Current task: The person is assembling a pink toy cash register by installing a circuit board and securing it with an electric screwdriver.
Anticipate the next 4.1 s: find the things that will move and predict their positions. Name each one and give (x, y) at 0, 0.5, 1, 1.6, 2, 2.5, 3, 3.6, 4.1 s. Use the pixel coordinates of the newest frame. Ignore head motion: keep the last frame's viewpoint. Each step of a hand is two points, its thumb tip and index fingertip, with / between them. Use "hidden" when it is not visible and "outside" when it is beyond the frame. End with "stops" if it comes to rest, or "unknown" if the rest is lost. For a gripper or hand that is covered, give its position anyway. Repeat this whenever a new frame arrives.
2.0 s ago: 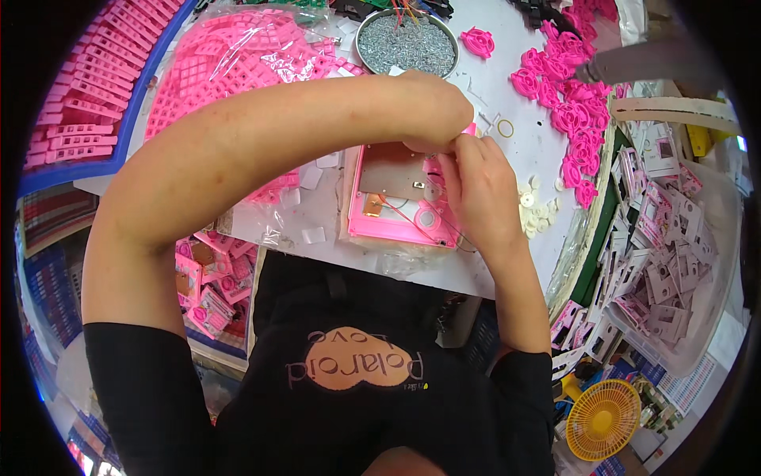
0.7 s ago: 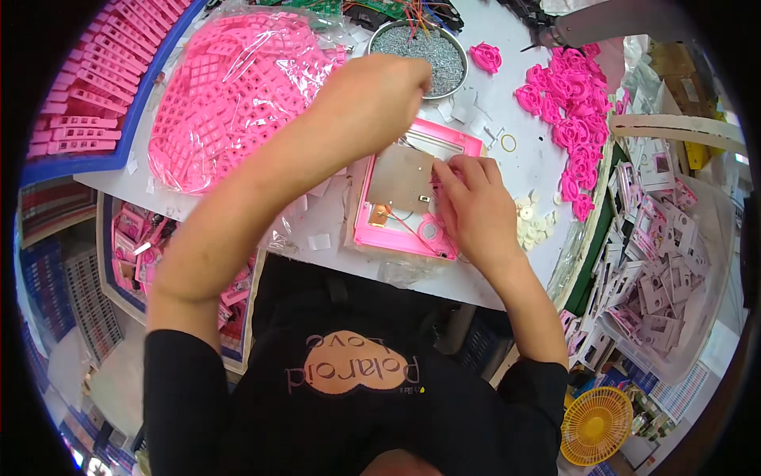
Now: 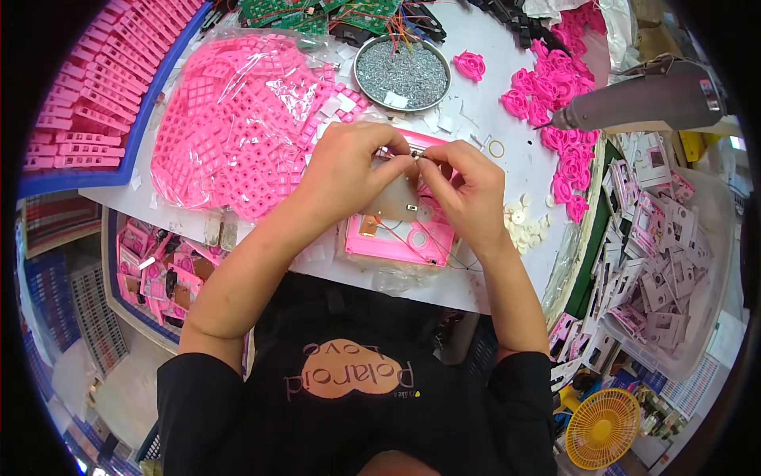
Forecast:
black plastic mechanism: hidden hidden hidden (529, 207) (428, 212) (434, 194) (392, 297) (350, 292) (441, 216)
left hand: (406, 162)/(400, 152) (401, 178)/(404, 169) (388, 180)/(393, 170) (384, 171)/(384, 163) (380, 166)/(379, 158) (383, 163)/(380, 153) (391, 175)/(392, 167) (396, 166)/(396, 157) (390, 164)/(387, 156)
right hand: (422, 166)/(425, 157) (454, 168)/(450, 139) (518, 40)/(534, 29) (517, 205)/(532, 173) (430, 230)/(448, 171) (463, 206)/(453, 172) (407, 312)/(404, 287) (349, 306)/(348, 274) (452, 242)/(451, 193)

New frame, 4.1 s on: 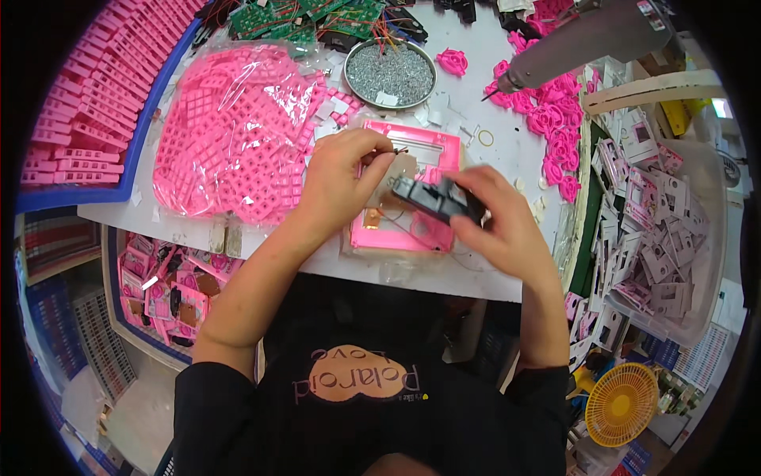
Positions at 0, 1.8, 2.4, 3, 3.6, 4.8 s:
black plastic mechanism: (438, 200) (404, 177) (398, 177) (413, 170) (402, 173) (402, 173)
grey electric screwdriver: (580, 45) (580, 45) (580, 45) (580, 45) (580, 45) (596, 114)
left hand: (385, 159)/(381, 152) (392, 169)/(387, 164) (397, 170)/(396, 160) (398, 168)/(389, 162) (373, 95)/(369, 91) (403, 148)/(402, 138)
right hand: (451, 224)/(445, 179) (421, 202)/(411, 169) (420, 202)/(410, 171) (438, 200)/(431, 156) (446, 193)/(438, 161) (545, 123)/(533, 65)

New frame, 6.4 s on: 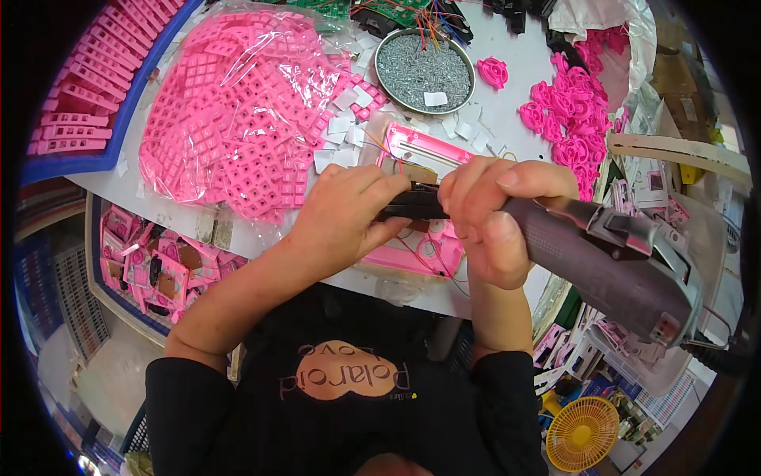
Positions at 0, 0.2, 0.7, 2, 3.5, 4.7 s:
black plastic mechanism: (414, 203) (413, 204) (409, 207) (432, 152) (434, 157) (446, 166)
grey electric screwdriver: (589, 259) (582, 253) (580, 255) (633, 100) (647, 105) (609, 180)
left hand: (399, 225)/(408, 185) (396, 226)/(406, 186) (393, 229)/(406, 192) (406, 203)/(419, 151) (425, 71)/(412, 68) (428, 177)/(442, 161)
right hand: (487, 223)/(513, 164) (465, 218)/(489, 170) (438, 232)/(458, 162) (461, 176)/(456, 146) (593, 87)/(580, 52) (517, 144)/(527, 134)

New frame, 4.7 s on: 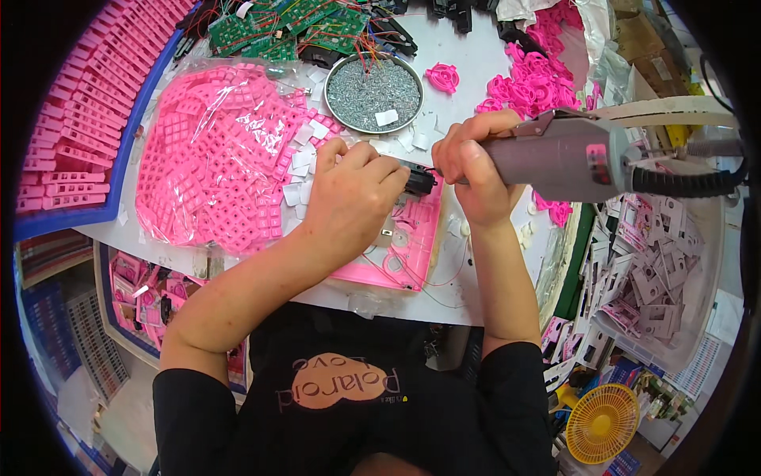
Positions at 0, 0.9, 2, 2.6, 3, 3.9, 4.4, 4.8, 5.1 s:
pink toy panel with circuit board: (392, 224) (155, 349) hidden hidden hidden hidden hidden hidden hidden
black plastic mechanism: (410, 178) (140, 323) hidden hidden hidden hidden hidden hidden hidden
grey electric screwdriver: (549, 157) (599, 31) stops
pink rose-shaped knob: hidden (533, 143) (401, 236) stops
pink toy front panel: hidden hidden hidden hidden hidden (375, 243) (364, 240) (402, 213) (370, 229)
printed Hello Kitty faceplate: hidden hidden hidden hidden hidden (491, 315) (344, 238) (302, 223) (334, 238)
left hand: (392, 192)/(401, 175) (137, 330)/(130, 288) unknown
right hand: (454, 145)/(465, 133) (539, 135)/(537, 126) (456, 224)/(458, 212) (454, 250)/(457, 242) (566, 211)/(567, 204) (538, 350)/(546, 343) (384, 292)/(380, 240) (396, 268)/(390, 234) (375, 279)/(370, 238)

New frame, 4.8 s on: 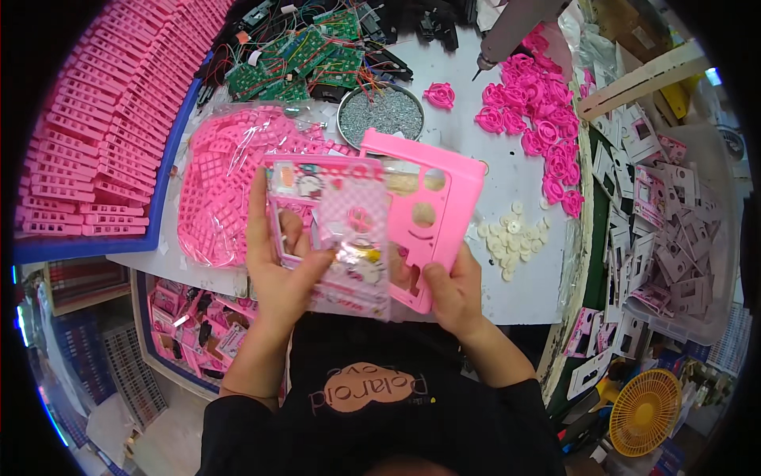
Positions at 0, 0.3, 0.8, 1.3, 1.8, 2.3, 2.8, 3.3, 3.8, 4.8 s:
pink toy front panel: (416, 220) (390, 237) (386, 239) (363, 237) (377, 228) (382, 246) (401, 226) (404, 231) (403, 228) (394, 239)
printed Hello Kitty faceplate: (329, 236) (360, 248) (358, 253) (359, 250) (372, 240) (381, 262) hidden hidden hidden hidden
left hand: (337, 252)/(268, 178) (360, 263)/(315, 188) (359, 268)/(311, 200) (299, 211)/(316, 204) (306, 223)/(320, 243) (313, 218)/(329, 201) (339, 266)/(360, 252) (345, 282)/(356, 269) (377, 288)/(385, 272) (374, 324)/(371, 313)
right hand: (415, 268)/(408, 240) (397, 279)/(391, 246) (386, 294)/(386, 241) (398, 296)/(389, 244) (407, 299)/(402, 243) (421, 297)/(410, 265) (452, 246)/(441, 203) (439, 257)/(439, 209) (441, 253)/(441, 205) (462, 241)/(453, 196)

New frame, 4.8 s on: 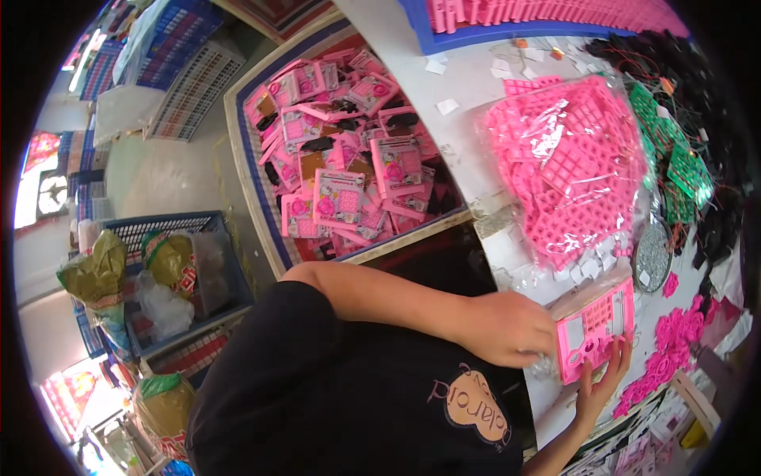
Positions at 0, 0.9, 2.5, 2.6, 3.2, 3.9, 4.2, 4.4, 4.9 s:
pink toy front panel: (594, 330) (612, 333) stops
small white plastic disc: hidden (609, 383) hidden hidden (595, 348) stops
pink keypad button sheet: hidden hidden hidden hidden hidden (612, 337) (597, 345) (583, 351) (594, 309)
left hand: (529, 360)/(540, 354) (537, 364)/(568, 359) (558, 351)/(573, 344) (559, 352)/(574, 345) (615, 196)/(618, 188) (598, 310)/(622, 320) (580, 323)/(606, 330) (563, 339)/(589, 335) (536, 321)/(558, 314)
right hand: (589, 361)/(618, 337) (612, 385)/(616, 379) (589, 341)/(595, 346) (589, 341)/(596, 346) (590, 369)/(594, 377) (604, 346)/(638, 330) (588, 356)/(615, 348) (586, 366)/(604, 360) (604, 311)/(611, 302)

